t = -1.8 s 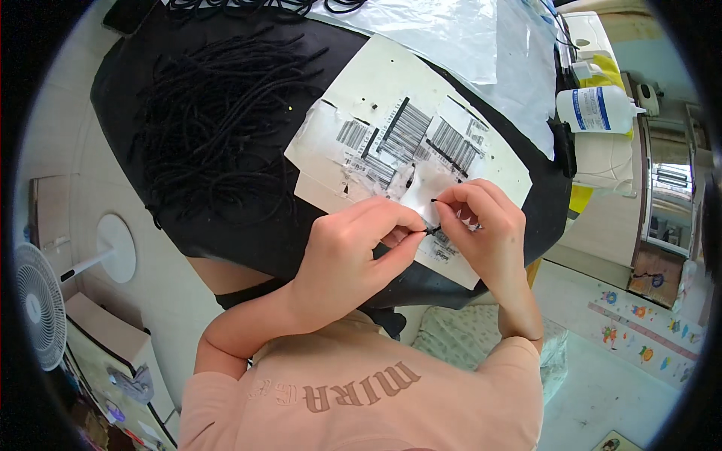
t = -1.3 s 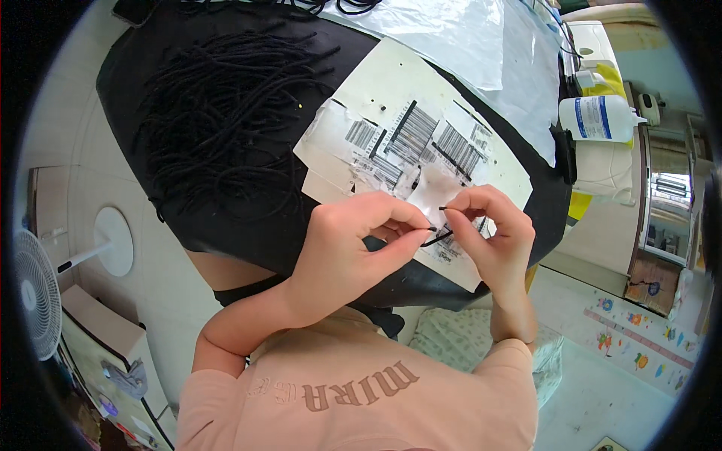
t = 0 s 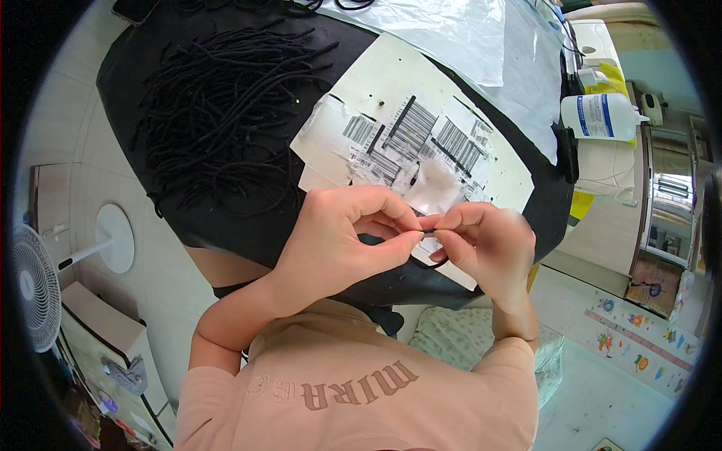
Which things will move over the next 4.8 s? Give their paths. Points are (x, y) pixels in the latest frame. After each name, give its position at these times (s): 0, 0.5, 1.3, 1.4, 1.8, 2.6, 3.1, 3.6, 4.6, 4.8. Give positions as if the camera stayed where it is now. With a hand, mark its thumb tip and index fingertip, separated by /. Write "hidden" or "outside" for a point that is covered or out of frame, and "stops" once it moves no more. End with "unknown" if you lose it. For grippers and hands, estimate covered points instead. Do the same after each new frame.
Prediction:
black elastic cord: (430, 255) (429, 256) (399, 249) (383, 243) (357, 210) (358, 3) outside stops
black elastic cord: hidden hidden hidden hidden hidden hidden (283, 95) (427, 184) (426, 237) (428, 229)
left hand: (408, 238)/(411, 226) (409, 237)/(412, 227) (405, 231)/(405, 221) (394, 220)/(400, 211) (348, 171)/(354, 152) (278, 124)/(270, 109) (278, 113)/(268, 98) (376, 187)/(394, 148) (397, 221)/(409, 205) (396, 224)/(407, 207)
right hand: (440, 233)/(437, 223) (439, 236)/(436, 223) (426, 220)/(421, 207) (410, 217)/(402, 207) (381, 183)/(370, 172) outside/(382, 0) (362, 31)/(360, 16) (463, 189)/(454, 170) (451, 212)/(449, 199) (447, 208)/(446, 196)

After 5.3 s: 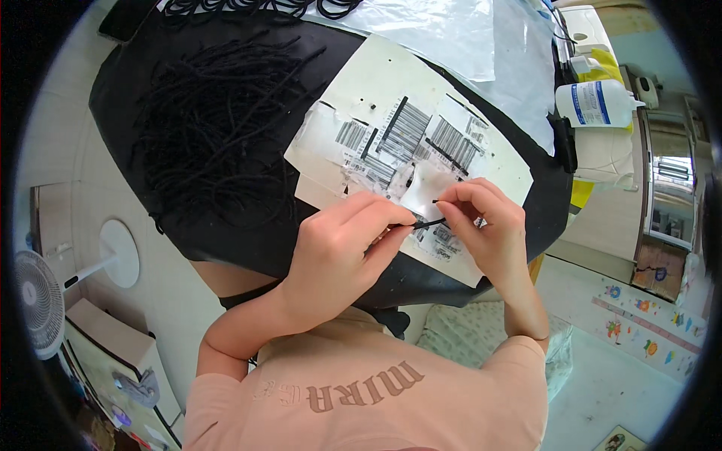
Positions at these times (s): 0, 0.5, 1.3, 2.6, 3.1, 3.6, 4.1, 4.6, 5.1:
black elastic cord: (429, 223) (427, 224) (429, 254) (423, 252) (415, 252) (425, 270) (360, 252) (339, 9) (340, 9)
left hand: (401, 229)/(404, 220) (399, 230)/(404, 221) (398, 235)/(401, 225) (397, 232)/(400, 220) (391, 230)/(396, 218) (396, 235)/(399, 221) (351, 209)/(361, 188) (264, 127)/(257, 111) (275, 139)/(265, 127)
right hand: (445, 206)/(451, 200) (444, 205)/(448, 200) (437, 231)/(430, 220) (432, 224)/(425, 214) (429, 225)/(419, 207) (435, 225)/(430, 206) (380, 218)/(374, 200) (371, 3)/(371, 9) (371, 10)/(369, 9)

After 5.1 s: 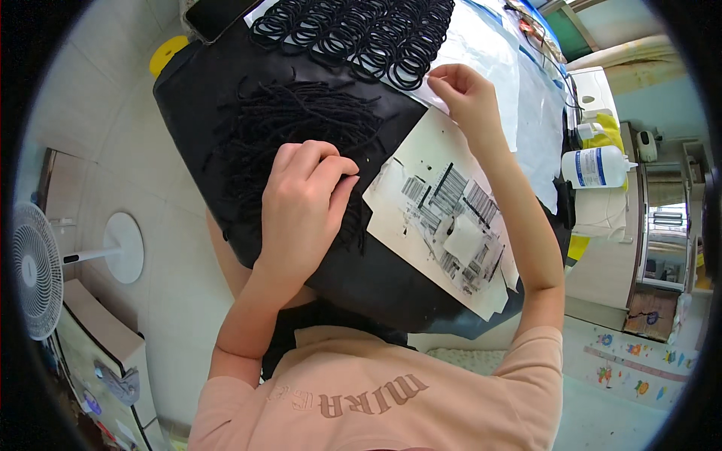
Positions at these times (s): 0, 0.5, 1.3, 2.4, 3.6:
black elastic cord: hidden hidden (398, 150) (466, 284) (459, 267)
left hand: (350, 180)/(347, 168) (349, 177)/(346, 171) (343, 180)/(335, 171) (445, 283)/(456, 277) (439, 269)/(446, 261)
right hand: (431, 81)/(428, 79) (409, 102)/(395, 89) (414, 165)/(404, 127) (478, 265)/(479, 253) (469, 251)/(473, 247)

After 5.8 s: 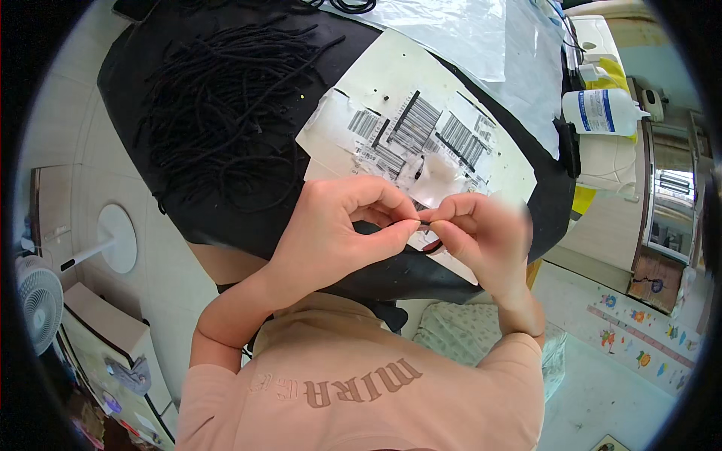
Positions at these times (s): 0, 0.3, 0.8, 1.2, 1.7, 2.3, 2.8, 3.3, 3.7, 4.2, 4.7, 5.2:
black elastic cord: (429, 245) (422, 243) (423, 242) (407, 168) (357, 8) (348, 6) (356, 7) (350, 5) (350, 5) (350, 5) (350, 5) hidden
black elastic cord: hidden hidden hidden hidden hidden hidden hidden (272, 118) (430, 199) (456, 223) (440, 220) (439, 216)
left hand: (405, 226)/(407, 214) (404, 223)/(406, 211) (400, 214)/(406, 205) (347, 150)/(358, 119) (285, 113)/(279, 98) (294, 122)/(279, 113) (295, 119)/(277, 114) (254, 112)/(240, 110) (394, 196)/(405, 159) (422, 212)/(435, 197) (412, 218)/(418, 204) (419, 222)/(419, 213)
right hand: (437, 226)/(431, 214) (435, 221)/(430, 208) (423, 211)/(415, 197) (412, 147)/(405, 135) (379, 4)/(380, 5) (379, 20)/(377, 14) (366, 26)/(367, 21) (356, 85)/(347, 60) (458, 219)/(451, 184) (494, 218)/(487, 189) (457, 205)/(459, 193) (452, 202)/(457, 194)

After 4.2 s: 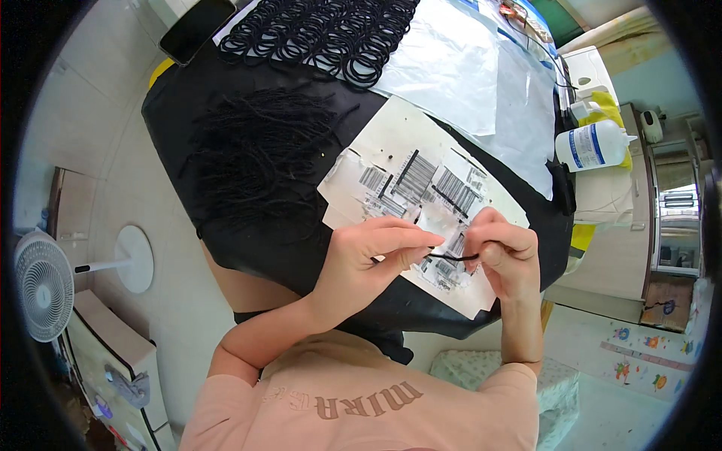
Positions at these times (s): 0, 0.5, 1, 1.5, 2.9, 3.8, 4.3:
black elastic cord: (447, 258) (437, 257) (435, 254) (433, 255) (424, 263) (420, 266) (422, 260)
left hand: (418, 250)/(429, 237) (412, 256)/(416, 244) (417, 259)/(417, 251) (412, 260)/(416, 250) (408, 256)/(412, 244) stops
right hand: (478, 252)/(472, 228) (452, 245)/(454, 235) (448, 243)/(452, 236) (445, 241)/(450, 237) (438, 250)/(434, 241) (436, 249)/(428, 236) (447, 241)/(439, 224)

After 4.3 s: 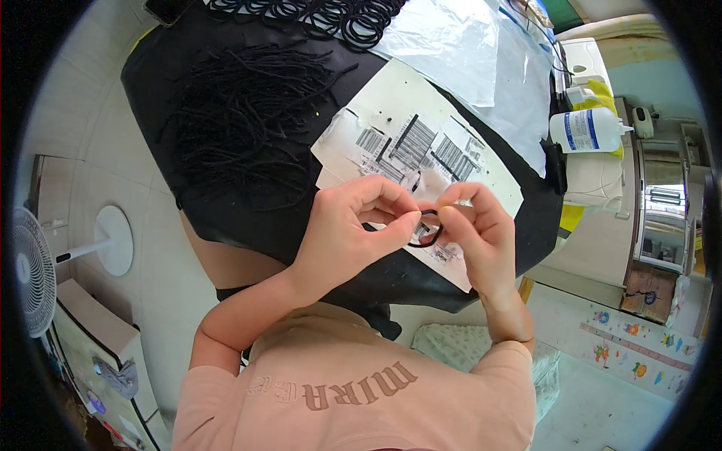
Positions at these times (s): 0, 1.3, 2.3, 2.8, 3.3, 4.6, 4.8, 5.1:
black elastic cord: (424, 230) (370, 191) (358, 44) (359, 40) stops
black elastic cord: hidden hidden hidden hidden hidden (453, 239) (447, 241) (440, 225)
left hand: (408, 217)/(409, 209) (362, 174)/(358, 164) (288, 94)/(279, 74) (283, 115)/(288, 91) (294, 114)/(288, 101) (428, 221)/(434, 194) (421, 217)/(417, 190) (413, 220)/(415, 211)
right hand: (448, 211)/(440, 193) (402, 187)/(403, 167) (389, 46)/(391, 49) (386, 35)/(392, 36) (396, 73)/(398, 73) (508, 238)/(502, 224) (475, 220)/(477, 202) (453, 220)/(456, 206)

